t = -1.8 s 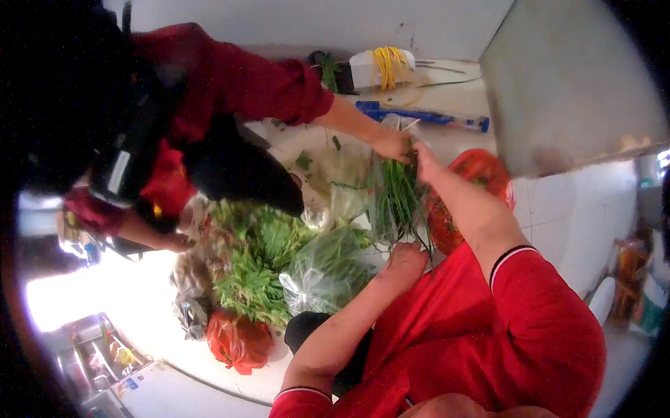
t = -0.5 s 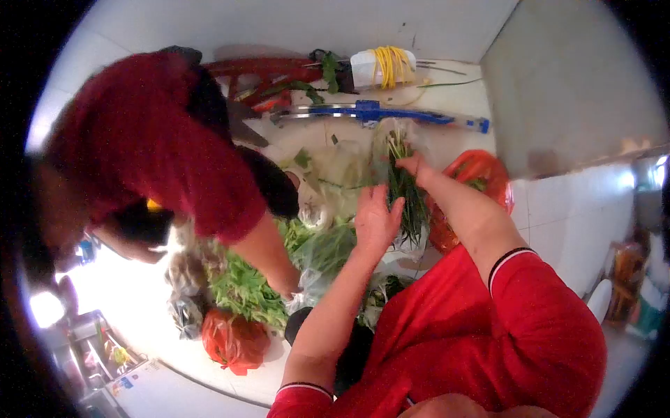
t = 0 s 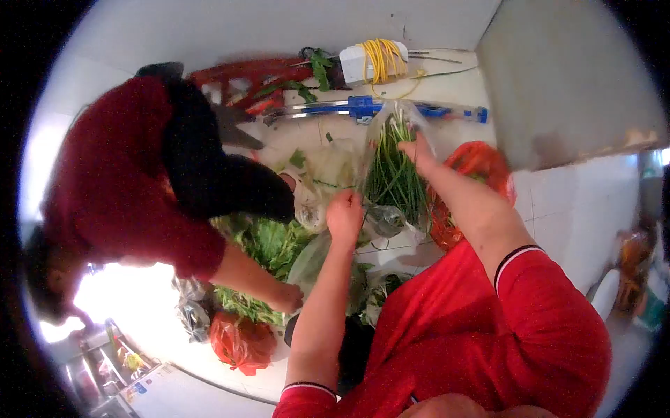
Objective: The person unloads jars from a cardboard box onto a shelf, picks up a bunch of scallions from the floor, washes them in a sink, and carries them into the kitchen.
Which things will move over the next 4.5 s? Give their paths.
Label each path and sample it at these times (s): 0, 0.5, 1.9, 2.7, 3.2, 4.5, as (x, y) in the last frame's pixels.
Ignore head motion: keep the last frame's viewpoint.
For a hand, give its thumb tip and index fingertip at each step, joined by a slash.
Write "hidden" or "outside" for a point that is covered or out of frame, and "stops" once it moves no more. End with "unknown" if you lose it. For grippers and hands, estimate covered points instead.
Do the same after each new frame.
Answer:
bunch of thin white-bulbed scallions: (396, 167) (390, 178) (396, 180) (406, 178) (406, 182) (401, 193)
clear plastic scallion bag: (396, 199) (390, 206) (398, 207) (409, 201) (407, 207) (407, 207)
left hand: (356, 195)/(353, 199) (371, 202)/(362, 205) (367, 213)/(372, 220) (379, 190)/(373, 182) (387, 191)/(385, 184) (390, 161)/(397, 162)
right hand: (397, 146)/(405, 137) (380, 152)/(390, 144) (388, 162)/(390, 152) (398, 167)/(395, 168) (397, 169)/(393, 161) (386, 178)/(383, 160)

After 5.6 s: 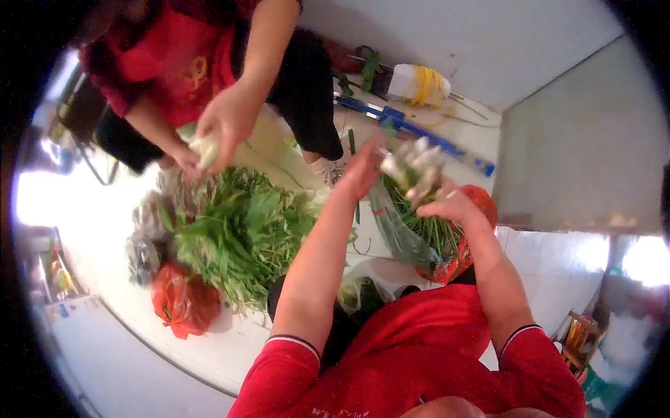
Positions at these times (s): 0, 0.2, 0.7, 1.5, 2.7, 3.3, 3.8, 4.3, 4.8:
bunch of thin white-bulbed scallions: (421, 196) (448, 192) (449, 197) (541, 200) hidden hidden hidden hidden hidden
clear plastic scallion bag: (402, 228) (404, 227) (399, 221) (374, 200) hidden hidden hidden hidden hidden
left hand: (373, 140)/(385, 143) (390, 159)/(394, 163) (410, 193)/(417, 179) (388, 209)/(391, 199) unknown
right hand: (419, 210)/(415, 186) (447, 182)/(441, 160) (447, 200)/(439, 170) (563, 208)/(560, 155) unknown

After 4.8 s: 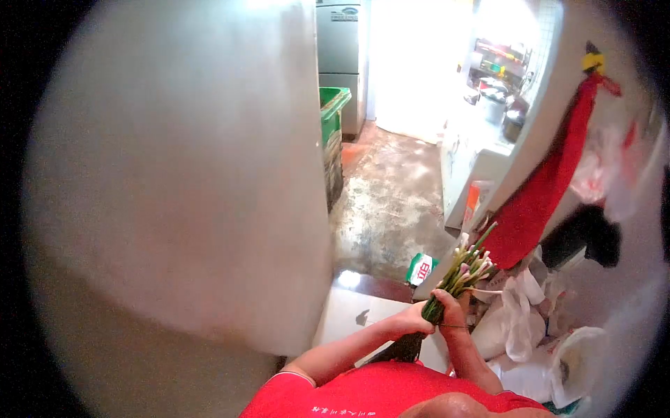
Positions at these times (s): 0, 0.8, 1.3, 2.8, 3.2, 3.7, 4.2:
bunch of thin white-bulbed scallions: (434, 308) (417, 147) (412, 92) (326, 54) (297, 55) (260, 63) (229, 70)
left hand: (433, 330)/(437, 319) (417, 153)/(420, 153) (412, 94)/(415, 95) (331, 54)/(330, 54) (303, 55)/(302, 56) (265, 63)/(264, 64) (233, 69)/(231, 70)
right hand: (437, 291)/(454, 267) (414, 141)/(417, 140) (412, 87)/(414, 88) (321, 53)/(319, 51) (293, 53)/(289, 54) (256, 60)/(253, 63) (221, 68)/(220, 70)

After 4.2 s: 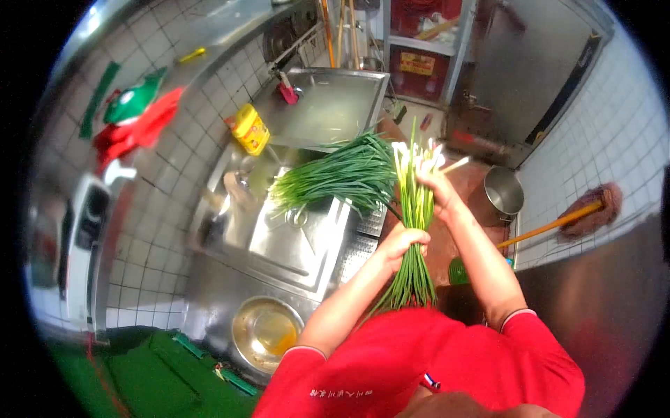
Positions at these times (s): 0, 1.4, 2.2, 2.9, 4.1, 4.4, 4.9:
bunch of thin white-bulbed scallions: (417, 219) (364, 122) (356, 116) (360, 109) (361, 115) (354, 102) (347, 88)
left hand: (427, 238)/(428, 226) (356, 104)/(359, 107) (355, 107)/(355, 109) (351, 97)/(353, 100) (329, 133)/(333, 133) (322, 108)/(326, 109) (324, 95)/(311, 103)
right hand: (417, 176)/(409, 173) (341, 110)/(344, 115) (333, 107)/(334, 108) (342, 116)/(345, 119) (347, 110)/(347, 113) (347, 100)/(344, 105) (345, 92)/(341, 97)

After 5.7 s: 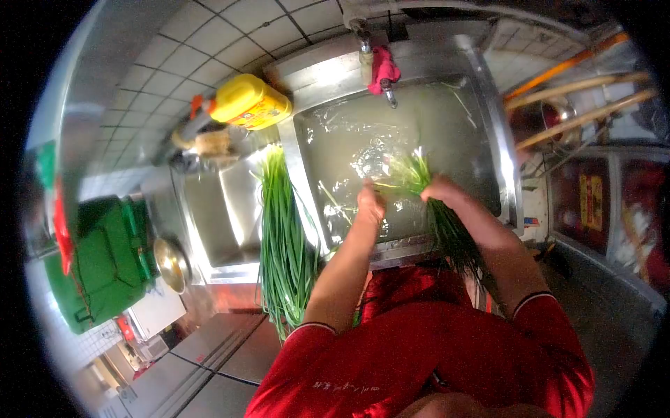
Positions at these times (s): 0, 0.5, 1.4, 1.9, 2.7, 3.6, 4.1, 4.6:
bunch of thin white-bulbed scallions: (434, 204) (414, 211) (405, 209) (397, 205) (391, 210) (397, 203) (383, 142) (423, 160)
left hand: (365, 176)/(376, 177) (383, 170)/(394, 163) (391, 177)/(398, 182) (377, 172)/(395, 172) (366, 173)/(372, 168) (398, 179)/(381, 172) (359, 135)/(356, 126) (375, 161)/(379, 160)
right hand: (424, 200)/(423, 192) (400, 213)/(390, 188) (385, 191)/(386, 192) (385, 207)/(381, 194) (377, 215)/(376, 187) (387, 200)/(394, 189) (375, 143)/(370, 130) (384, 175)/(380, 166)

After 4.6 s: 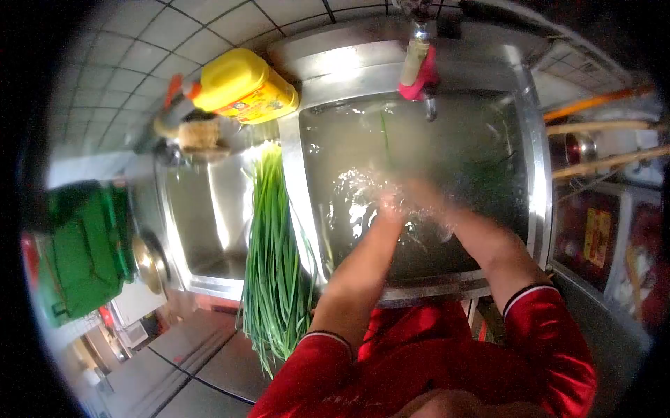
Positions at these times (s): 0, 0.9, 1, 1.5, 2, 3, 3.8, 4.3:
bunch of thin white-bulbed scallions: (445, 183) (402, 116) (417, 173) hidden (517, 237) (581, 295) (533, 316) (438, 400)
single loose scallion leaf: hidden hidden (446, 282) (446, 282) (446, 282) (446, 282) (453, 242) (386, 347)
left hand: (389, 176)/(393, 175) (398, 96)/(372, 53) (405, 145)/(396, 129) unknown
right hand: (398, 195)/(395, 183) (399, 133)/(400, 88) (416, 165)/(406, 149) unknown

